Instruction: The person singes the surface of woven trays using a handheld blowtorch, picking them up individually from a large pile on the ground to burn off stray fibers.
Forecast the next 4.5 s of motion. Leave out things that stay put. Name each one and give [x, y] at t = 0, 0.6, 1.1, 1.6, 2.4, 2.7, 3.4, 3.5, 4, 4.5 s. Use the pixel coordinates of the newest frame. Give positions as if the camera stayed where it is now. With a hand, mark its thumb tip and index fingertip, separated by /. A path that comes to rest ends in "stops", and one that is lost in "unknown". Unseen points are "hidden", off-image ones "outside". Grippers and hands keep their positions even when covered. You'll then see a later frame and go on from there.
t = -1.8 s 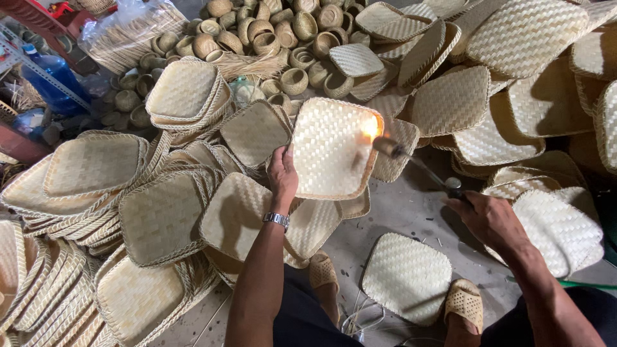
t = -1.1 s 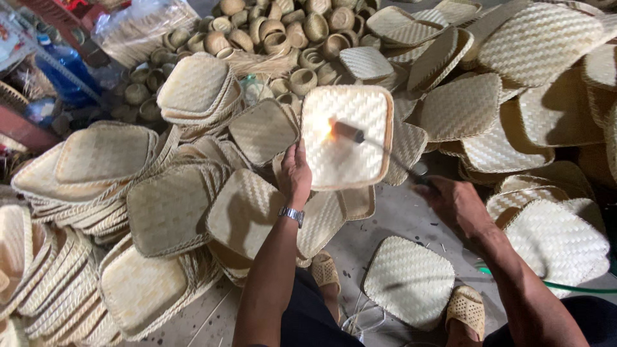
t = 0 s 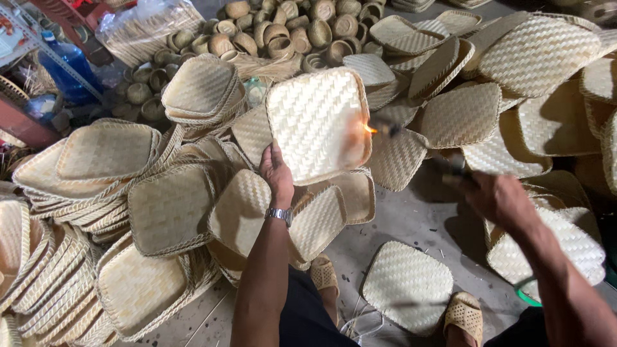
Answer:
handheld gas blowtorch: [434, 156] [432, 148] [394, 183] [431, 179] [450, 159] [428, 185] [527, 146] [568, 136] outside outside
square woven bamboo tray: [318, 125] [318, 121] [312, 111] [300, 123] [328, 153] [313, 144] [348, 170] [363, 197] [548, 29] [535, 24]
square woven bamboo tray: [316, 224] [316, 224] [316, 224] [316, 224] [316, 224] [316, 224] [316, 224] [316, 224] [316, 224] [334, 228]
left hand: [274, 146]/[279, 140] [273, 143]/[278, 136] [273, 143]/[276, 137] [256, 150]/[260, 149] [305, 182]/[308, 184] [305, 174]/[317, 178] [318, 208]/[319, 193] [328, 215]/[331, 203] [447, 89]/[431, 88] [330, 206]/[311, 189]
right hand: [455, 184]/[456, 181] [452, 179]/[466, 180] [430, 212]/[423, 212] [462, 208]/[466, 219] [475, 187]/[484, 214] [467, 214]/[468, 229] [538, 187]/[532, 211] [574, 184]/[563, 210] outside outside

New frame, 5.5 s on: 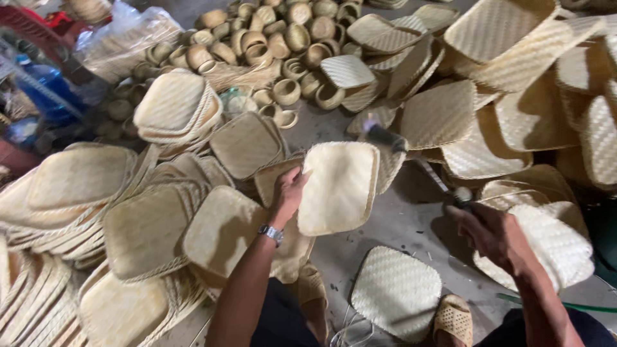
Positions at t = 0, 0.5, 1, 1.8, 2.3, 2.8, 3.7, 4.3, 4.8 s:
handheld gas blowtorch: [431, 173] [392, 182] [413, 175] [410, 173] [409, 175] [416, 168] [415, 183] [385, 196] [423, 150]
square woven bamboo tray: [337, 188] [303, 186] [299, 182] [308, 181] [310, 181] [311, 177] [295, 164] [290, 155] [328, 165]
left hand: [309, 175]/[308, 177] [298, 170]/[296, 161] [284, 168]/[281, 160] [279, 169]/[279, 161] [278, 170]/[279, 161] [275, 169]/[276, 160] [260, 164]/[263, 155] [256, 169]/[257, 160] [289, 174]/[292, 176]
right hand: [459, 212]/[460, 226] [427, 216]/[430, 223] [442, 209]/[446, 221] [432, 206]/[439, 217] [434, 207]/[443, 219] [434, 200]/[447, 218] [439, 215]/[443, 227] [414, 228]/[412, 225] [405, 197]/[413, 211]

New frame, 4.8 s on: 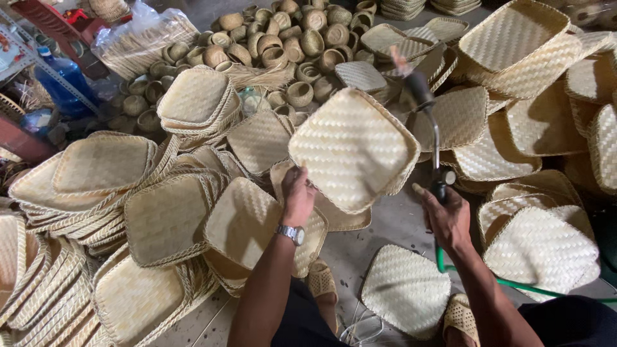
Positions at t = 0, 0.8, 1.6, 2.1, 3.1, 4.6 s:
handheld gas blowtorch: [436, 145] [474, 140] [432, 178] [436, 176] [398, 181] [429, 181]
square woven bamboo tray: [353, 149] [405, 206] [343, 179] [335, 167] [345, 159] [321, 143]
left hand: [302, 168]/[305, 170] [334, 171]/[338, 166] [302, 168]/[300, 158] [289, 164]/[292, 156] [292, 162]/[291, 156] [270, 157]/[271, 151]
right hand: [418, 190]/[425, 204] [460, 197]/[468, 197] [457, 212]/[459, 216] [458, 209]/[463, 218] [424, 206]/[422, 203] [449, 214]/[454, 220]

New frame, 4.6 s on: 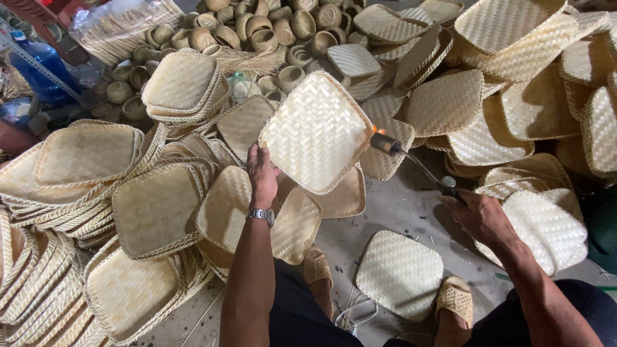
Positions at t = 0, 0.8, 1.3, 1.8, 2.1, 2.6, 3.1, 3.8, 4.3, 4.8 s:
handheld gas blowtorch: [426, 170] [427, 171] [456, 152] [459, 167] [416, 179] [434, 166] [435, 164] [437, 165] [444, 135] [487, 119]
square woven bamboo tray: [316, 132] [324, 158] [334, 171] [354, 201] [344, 177] [333, 168] [326, 156] [314, 140] [339, 136] [392, 138]
left hand: [263, 148]/[265, 141] [278, 151]/[275, 144] [305, 154]/[312, 142] [350, 171]/[345, 158] [330, 162]/[328, 149] [297, 157]/[302, 150] [270, 154]/[274, 148] [249, 150]/[261, 141] [265, 148]/[280, 139] [305, 155]/[317, 145]
right hand: [446, 203]/[451, 208] [445, 200]/[455, 214] [476, 190]/[481, 213] [478, 203]/[483, 226] [454, 213]/[451, 219] [456, 201]/[456, 213] [462, 194]/[474, 219] [459, 197]/[469, 222] [433, 180]/[439, 192] [460, 155]/[457, 162]

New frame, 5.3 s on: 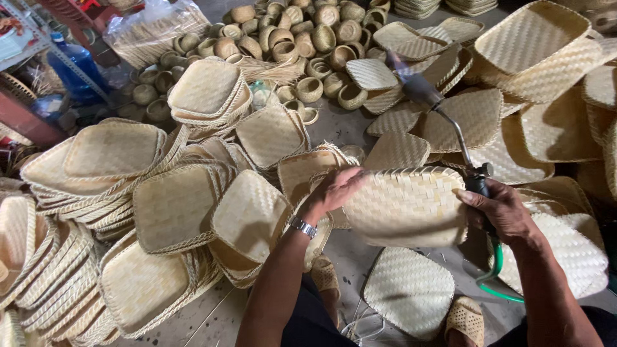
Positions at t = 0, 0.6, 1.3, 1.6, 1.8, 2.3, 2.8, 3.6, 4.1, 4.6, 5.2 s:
handheld gas blowtorch: [461, 140] [423, 167] [436, 153] [426, 156] [445, 158] [417, 159] [393, 178] [435, 124] [457, 122] [435, 171] [398, 129]
square woven bamboo tray: [403, 207] [350, 145] [343, 148] [343, 146] [337, 144] [342, 142] [335, 124] [336, 129] [331, 130] [306, 115] [334, 124]
left hand: [365, 176]/[366, 167] [317, 158]/[322, 153] [300, 152]/[305, 163] [296, 155]/[299, 163] [286, 153]/[291, 152] [290, 154]/[296, 154] [287, 148]/[296, 141] [282, 149]/[290, 141] [274, 152]/[285, 144] [260, 151]/[272, 139] [291, 149]/[293, 145]
right hand: [463, 194]/[467, 199] [442, 202]/[448, 221] [459, 181]/[465, 206] [456, 184]/[465, 211] [469, 187]/[474, 213] [444, 184]/[451, 206] [425, 210]/[429, 216] [463, 156]/[464, 166] [481, 151]/[490, 173] [466, 193]/[482, 213] [433, 160]/[440, 174]

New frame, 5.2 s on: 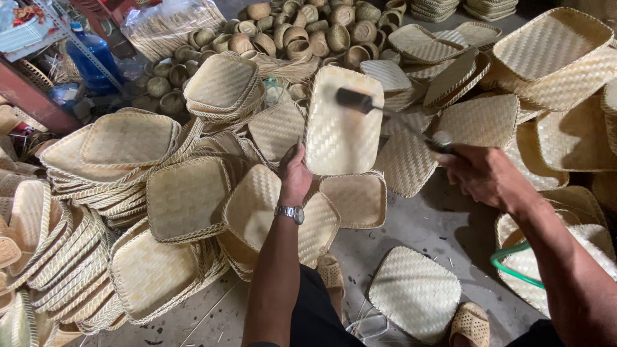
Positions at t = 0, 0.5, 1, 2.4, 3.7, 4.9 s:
handheld gas blowtorch: [410, 127] [385, 159] [407, 167] [508, 162] outside [532, 172]
square woven bamboo tray: [344, 120] [328, 118] [309, 121] [362, 138] [559, 30] [559, 30]
pale square woven bamboo tray: [415, 293] [415, 293] [415, 293] [415, 293] [415, 293] [412, 197]
left hand: [299, 145]/[301, 141] [294, 146]/[295, 142] [268, 147]/[274, 142] [306, 144]/[317, 138] [392, 276]/[378, 270] [390, 190]/[384, 182]
right hand: [444, 160]/[451, 174] [439, 177]/[427, 180] [442, 197]/[435, 195] [539, 200]/[536, 213] outside/[615, 232] [551, 215]/[551, 236]

